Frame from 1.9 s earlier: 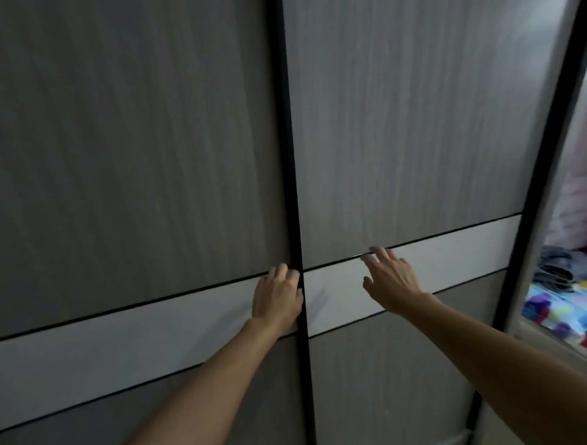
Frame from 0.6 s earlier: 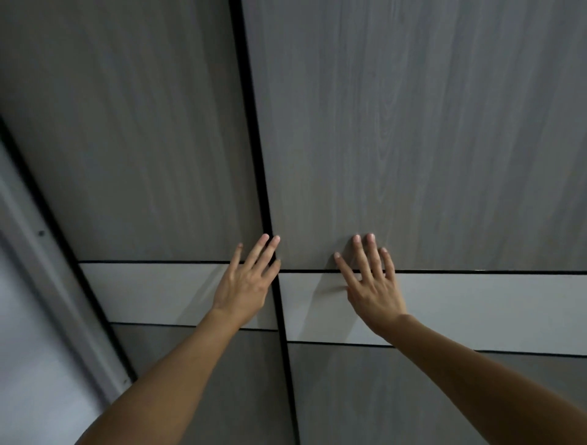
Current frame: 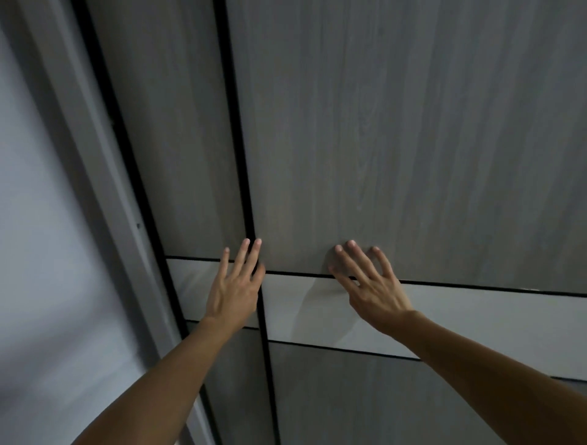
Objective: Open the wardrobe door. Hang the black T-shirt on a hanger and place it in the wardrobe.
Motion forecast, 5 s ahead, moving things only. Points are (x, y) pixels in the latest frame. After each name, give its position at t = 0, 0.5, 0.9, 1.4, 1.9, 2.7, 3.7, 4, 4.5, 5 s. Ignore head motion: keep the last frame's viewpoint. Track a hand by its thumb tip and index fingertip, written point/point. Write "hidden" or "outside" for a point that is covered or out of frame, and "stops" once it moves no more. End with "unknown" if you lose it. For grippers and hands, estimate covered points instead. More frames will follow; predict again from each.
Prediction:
grey sliding wardrobe door with white band: (431, 211) (305, 202) (245, 210) (384, 212) stops
left hand: (245, 291)/(253, 266) (167, 287)/(169, 261) (155, 280)/(153, 253) (229, 315)/(229, 311) outside unknown
right hand: (360, 291)/(338, 261) (268, 281)/(249, 259) (244, 283)/(226, 258) (317, 345)/(322, 344) outside unknown

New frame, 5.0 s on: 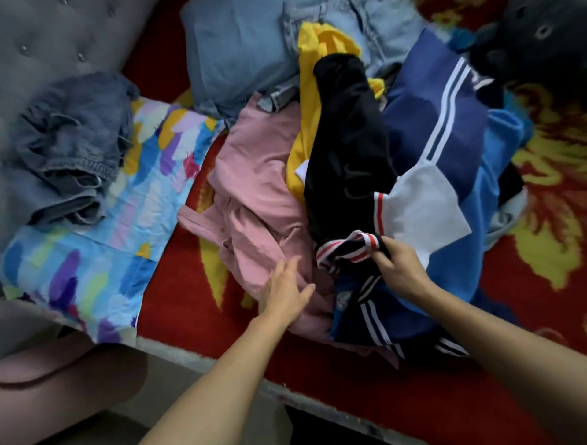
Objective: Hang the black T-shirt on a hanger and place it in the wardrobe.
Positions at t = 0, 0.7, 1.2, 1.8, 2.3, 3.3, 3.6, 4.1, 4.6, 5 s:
black number 23 T-shirt: (358, 174) (385, 249) (402, 406) outside hidden hidden hidden hidden hidden hidden
left hand: (313, 282)/(300, 257) (324, 283)/(340, 271) (77, 366)/outside unknown
right hand: (366, 242)/(369, 257) (518, 316)/(507, 315) unknown

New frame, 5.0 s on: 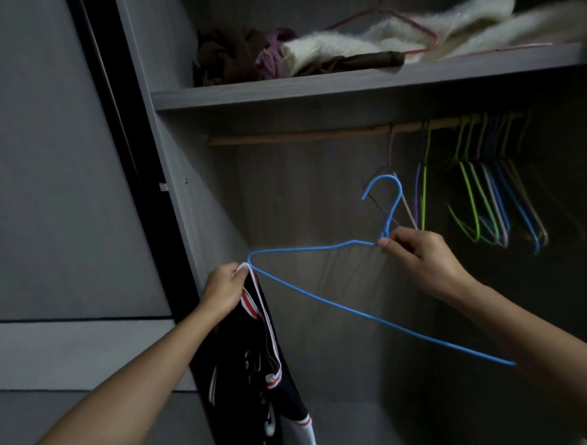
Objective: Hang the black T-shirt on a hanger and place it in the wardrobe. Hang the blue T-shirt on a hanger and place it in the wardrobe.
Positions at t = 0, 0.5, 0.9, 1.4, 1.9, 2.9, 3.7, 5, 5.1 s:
black number 23 T-shirt: (257, 367) (286, 417) outside (253, 441) (243, 440) outside (292, 310) (216, 265) (216, 265)
blue wire hanger: (376, 271) (390, 330) (335, 350) (310, 314) (234, 345) (291, 311) (258, 182) (215, 177) (215, 177)
pink wire hanger: (394, 195) (394, 195) (394, 195) (394, 195) (394, 195) (394, 195) (394, 195) (394, 195) (382, 196)
left hand: (243, 265)/(238, 285) (283, 280)/(264, 306) (303, 294)/(291, 315) (286, 282)/(250, 312) (216, 348)/(184, 357) (227, 324)/(223, 340) (179, 262)/(171, 273) (283, 260)/(265, 271) (302, 258)/(282, 270)
right hand: (380, 240)/(396, 258) (379, 287)/(403, 307) (330, 308)/(335, 311) (298, 376)/(311, 355) (368, 315)/(368, 325) (323, 308)/(325, 317) (272, 186)/(260, 187) (366, 183)/(368, 175) (397, 188)/(398, 180)

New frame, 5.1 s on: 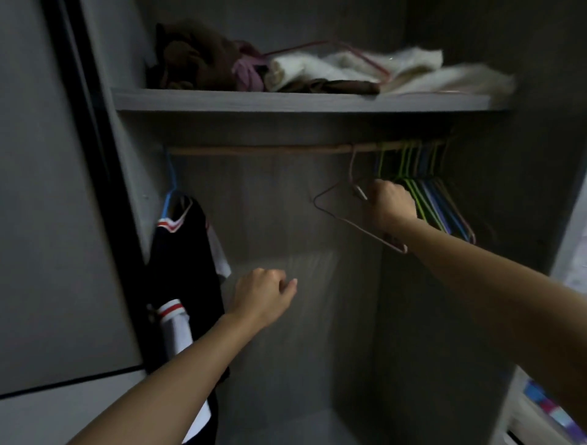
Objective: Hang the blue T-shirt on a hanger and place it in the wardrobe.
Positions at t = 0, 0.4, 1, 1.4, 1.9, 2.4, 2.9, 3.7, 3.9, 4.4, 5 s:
pink wire hanger: (358, 209) (352, 206) (386, 264) outside hidden hidden hidden hidden hidden hidden hidden
left hand: (297, 274)/(277, 290) (306, 257)/(288, 274) (327, 280)/(320, 267) outside outside outside outside outside outside outside outside
right hand: (375, 202)/(373, 194) (361, 201)/(361, 199) (441, 264)/(440, 267) outside unknown

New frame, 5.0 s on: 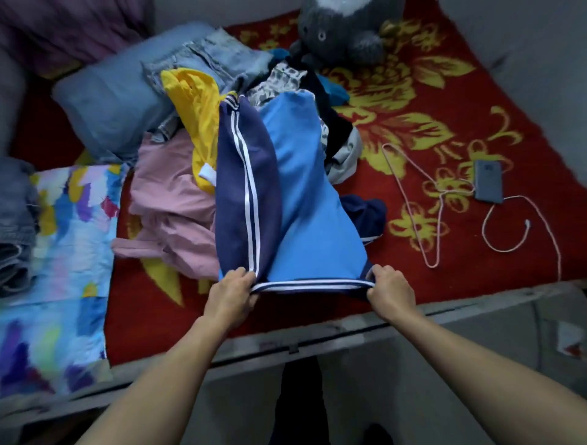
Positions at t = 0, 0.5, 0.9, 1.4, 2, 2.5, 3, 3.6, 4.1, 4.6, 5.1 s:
pink wire hanger: (424, 197) (424, 197) (424, 197) (424, 197) (424, 197) (424, 197) (427, 195) (412, 158) (349, 195) (291, 206) (293, 214)
blue and navy top with white stripes: (289, 211) (305, 324) outside (329, 370) (314, 258) (312, 266) (329, 255) (328, 251) (325, 257) (308, 245) (313, 257)
left hand: (257, 293)/(248, 286) outside/(189, 443) unknown
right hand: (375, 287)/(369, 281) (462, 345)/(436, 336) unknown

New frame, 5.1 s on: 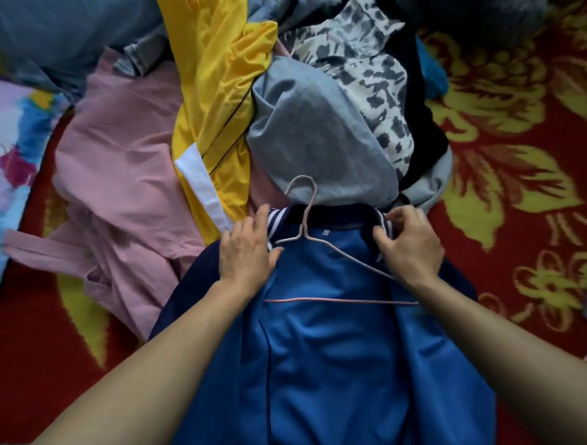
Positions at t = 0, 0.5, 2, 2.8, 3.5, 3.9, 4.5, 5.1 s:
pink wire hanger: (312, 261) (299, 248) (328, 229) (344, 223) hidden hidden hidden hidden
blue and navy top with white stripes: (326, 339) (349, 340) (349, 349) (369, 405) hidden hidden hidden hidden
left hand: (277, 250)/(262, 214) (278, 232)/(280, 220) (300, 269)/(298, 256) (312, 242)/(320, 241) unknown
right hand: (375, 226)/(387, 218) (470, 245)/(464, 245) (349, 222)/(353, 220) (407, 241)/(407, 229) unknown

